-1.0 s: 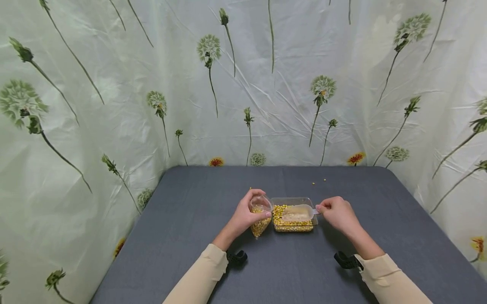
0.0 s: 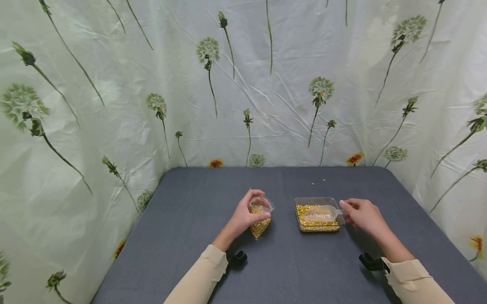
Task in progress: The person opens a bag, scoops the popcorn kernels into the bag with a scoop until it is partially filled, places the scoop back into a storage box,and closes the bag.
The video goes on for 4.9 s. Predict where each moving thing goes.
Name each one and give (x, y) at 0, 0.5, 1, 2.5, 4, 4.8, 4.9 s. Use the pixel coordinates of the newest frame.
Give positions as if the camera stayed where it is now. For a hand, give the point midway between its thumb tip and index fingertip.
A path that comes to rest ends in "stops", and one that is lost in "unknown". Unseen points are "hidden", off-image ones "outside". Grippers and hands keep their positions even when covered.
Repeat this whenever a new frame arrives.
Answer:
small clear zip bag of kernels: (260, 218) (259, 218) (258, 219) (259, 220) (269, 217) stops
left hand: (265, 205) (264, 206) (260, 207) (253, 201) (258, 207) stops
right hand: (340, 205) (326, 188) (289, 198) (267, 215) (281, 209) stops

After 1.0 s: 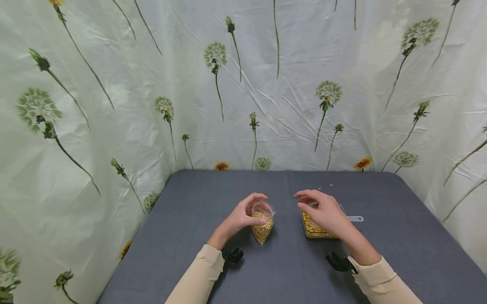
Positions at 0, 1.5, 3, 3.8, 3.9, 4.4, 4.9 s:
small clear zip bag of kernels: (263, 223) (264, 224) (274, 221) (275, 222) stops
left hand: (265, 211) (258, 205) (263, 212) (266, 214) (266, 214) (269, 216) (273, 219)
right hand: (295, 202) (272, 220) (286, 214) (284, 216) (284, 216) (282, 218) (280, 220)

